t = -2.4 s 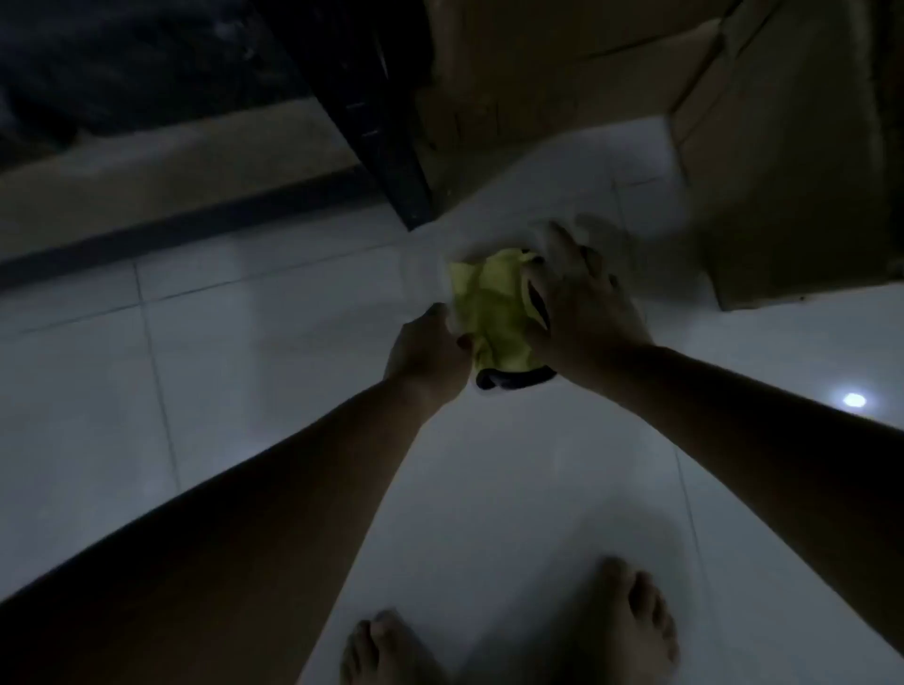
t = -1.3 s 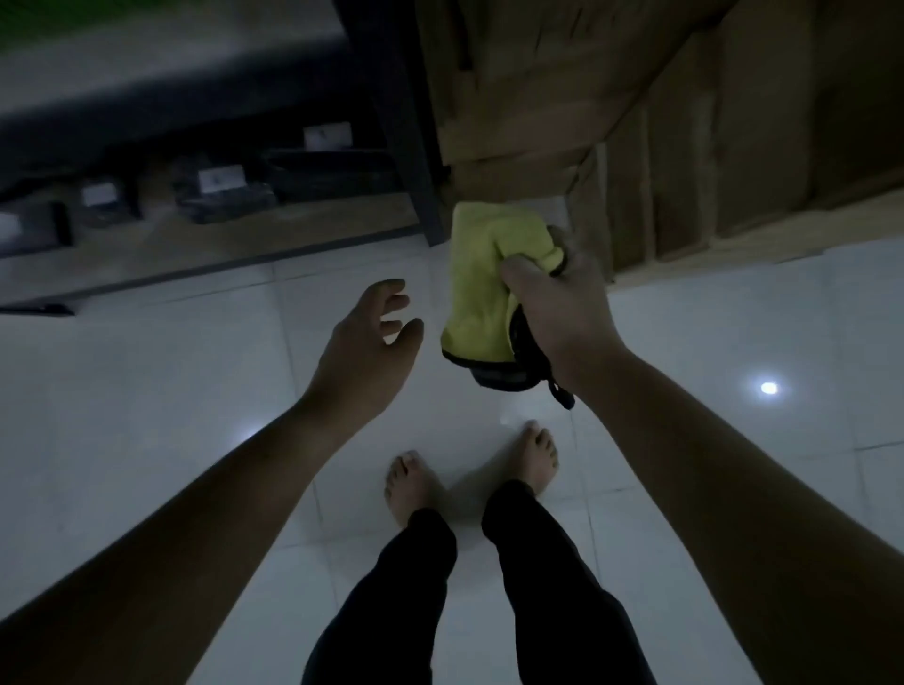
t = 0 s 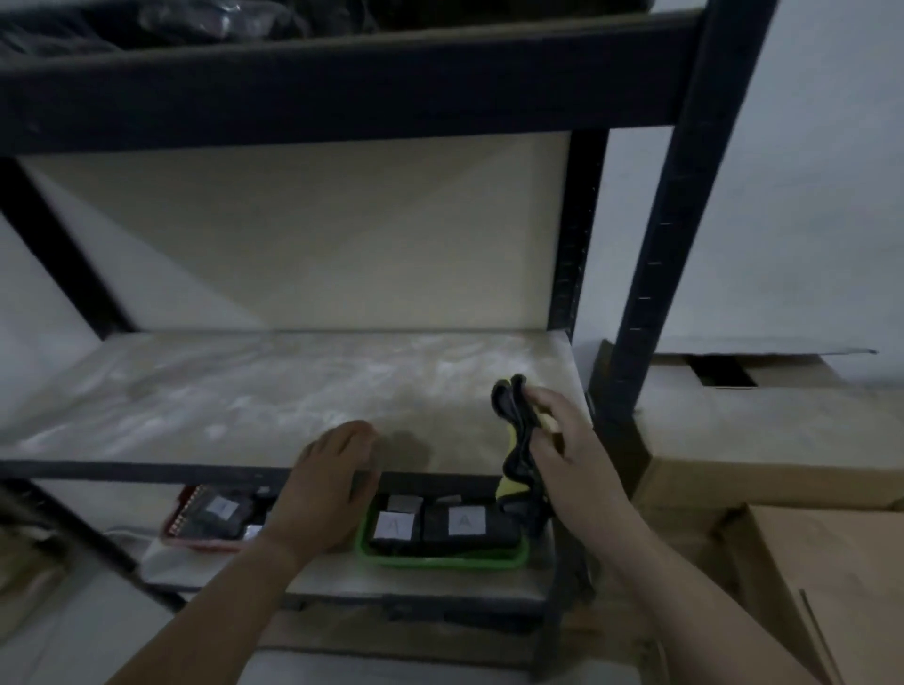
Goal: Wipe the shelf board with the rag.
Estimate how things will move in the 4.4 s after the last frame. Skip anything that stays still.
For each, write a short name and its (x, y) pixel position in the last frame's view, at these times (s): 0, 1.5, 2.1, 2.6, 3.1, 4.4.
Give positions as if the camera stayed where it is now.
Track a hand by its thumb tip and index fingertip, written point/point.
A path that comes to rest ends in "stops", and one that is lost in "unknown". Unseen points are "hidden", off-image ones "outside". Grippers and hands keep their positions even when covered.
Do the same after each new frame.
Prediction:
yellow rag with dark trim: (518, 455) (537, 348) (544, 349) (532, 334) (516, 332) (549, 352)
left hand: (375, 466)/(376, 442) (383, 465)/(386, 413) (382, 464)/(387, 416) stops
right hand: (529, 426)/(515, 382) (544, 351)/(541, 336) (544, 351)/(557, 337) (540, 344)/(536, 331) (519, 336)/(516, 324) (557, 364)/(561, 347)

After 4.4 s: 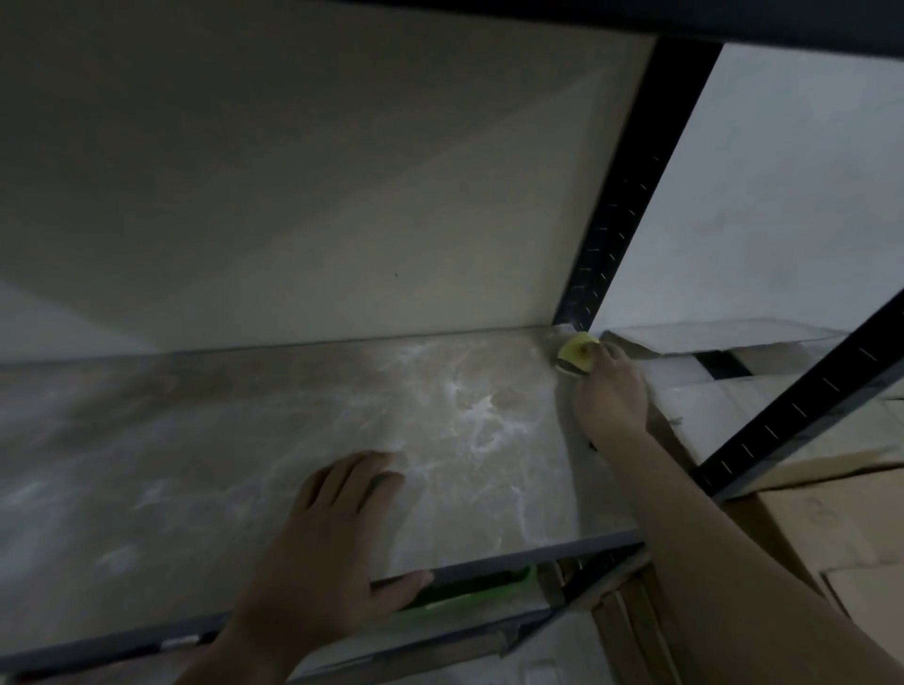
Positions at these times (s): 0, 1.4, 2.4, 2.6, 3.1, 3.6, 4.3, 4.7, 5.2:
yellow rag with dark trim: (578, 360) (561, 384) (577, 416) (580, 436) (599, 378) (519, 364) (536, 359) (494, 389) (555, 354)
right hand: (593, 377)/(590, 353) (573, 404)/(571, 379) (571, 422)/(576, 393) (568, 455)/(581, 419) (604, 393)/(600, 361) (533, 366)/(513, 331) (554, 372)/(539, 352) (500, 399)/(487, 366) (559, 365)/(563, 358)

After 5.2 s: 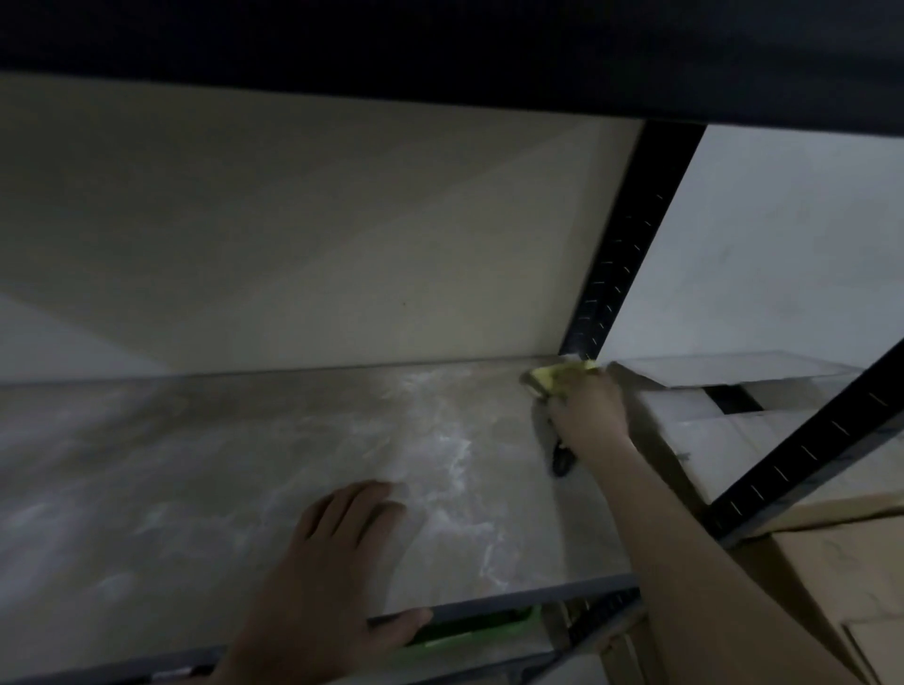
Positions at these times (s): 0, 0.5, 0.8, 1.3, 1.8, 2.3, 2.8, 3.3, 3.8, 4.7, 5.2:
yellow rag with dark trim: (559, 386) (545, 435) (598, 442) (601, 449) (424, 472) (492, 404) (544, 365) (402, 366) (438, 414) (415, 466) (534, 440)
left hand: (423, 626)/(408, 524) (424, 622)/(402, 522) (427, 621)/(406, 523) (389, 636)/(377, 509) (344, 629)/(317, 490) (341, 631)/(311, 494) stops
right hand: (563, 397)/(567, 390) (540, 443)/(543, 431) (608, 462)/(608, 446) (594, 468)/(598, 443) (441, 496)/(431, 450) (488, 422)/(492, 396) (545, 376)/(544, 364) (423, 369)/(408, 352) (442, 433)/(443, 411) (433, 492)/(404, 457) (528, 463)/(534, 433)

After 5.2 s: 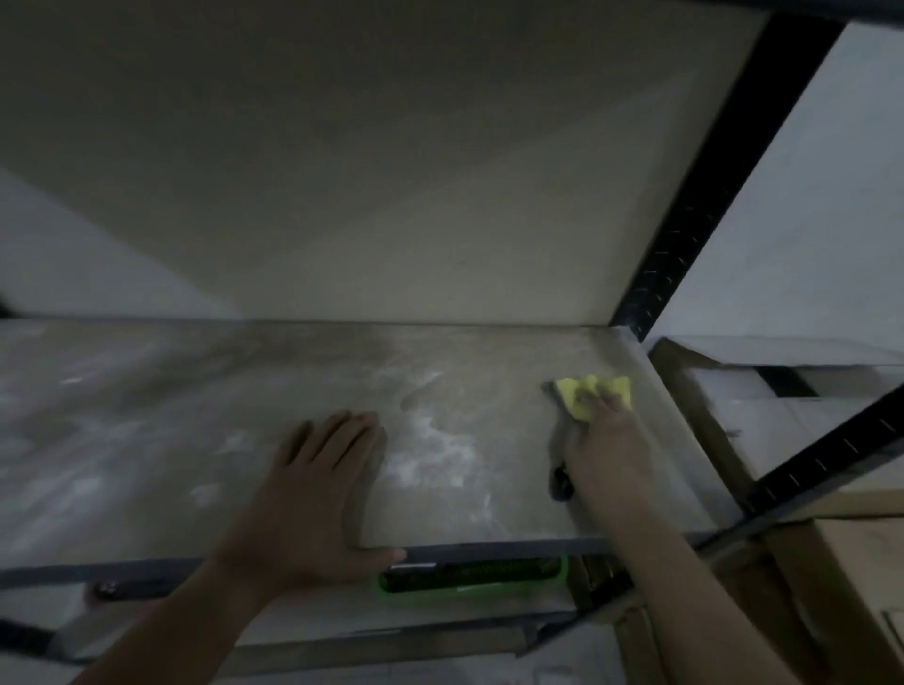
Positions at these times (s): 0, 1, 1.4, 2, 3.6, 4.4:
yellow rag with dark trim: (586, 403) (568, 367) (562, 355) (510, 338) (543, 369) (620, 405)
left hand: (401, 556)/(370, 436) (316, 562)/(302, 426) (273, 555)/(247, 438) (266, 558)/(244, 439) stops

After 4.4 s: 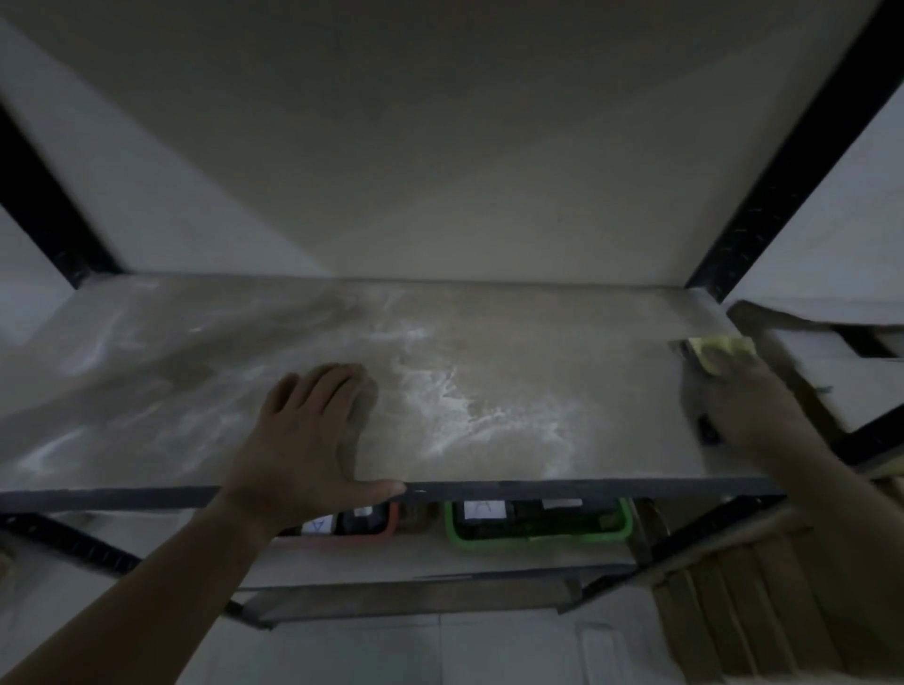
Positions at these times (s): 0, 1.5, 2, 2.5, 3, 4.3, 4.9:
yellow rag with dark trim: (716, 359) (641, 321) (435, 396) (710, 355) (410, 378) (467, 346) (406, 299)
left hand: (401, 485)/(358, 384) (397, 486)/(359, 389) (398, 485)/(361, 390) (399, 487)/(359, 387) (392, 489)/(356, 383) (205, 492)/(206, 387) (208, 489)/(208, 388)
right hand: (698, 413)/(705, 391) (657, 309)/(646, 293) (442, 403)/(427, 372) (702, 358)/(710, 347) (419, 399)/(401, 369) (473, 366)/(482, 329) (390, 290)/(401, 285)

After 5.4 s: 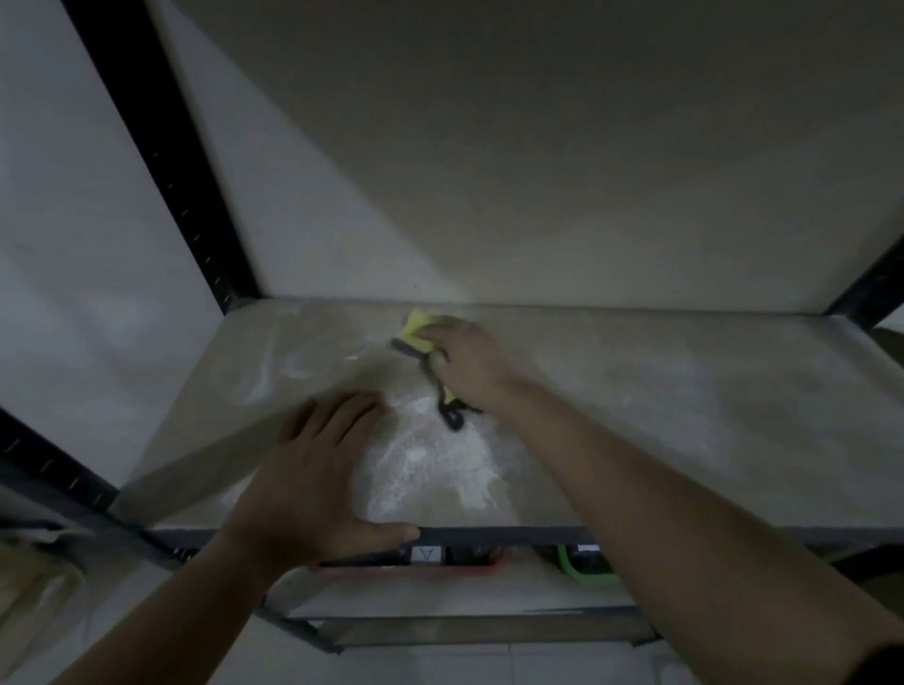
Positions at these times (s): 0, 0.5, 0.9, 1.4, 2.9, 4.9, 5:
yellow rag with dark trim: (425, 345) (716, 378) (444, 410) (754, 362) (564, 317) hidden (659, 345)
right hand: (431, 354)/(423, 333) (723, 392)/(726, 379) (466, 427)/(437, 392) (755, 365)/(758, 364) (566, 323)/(566, 311) unknown

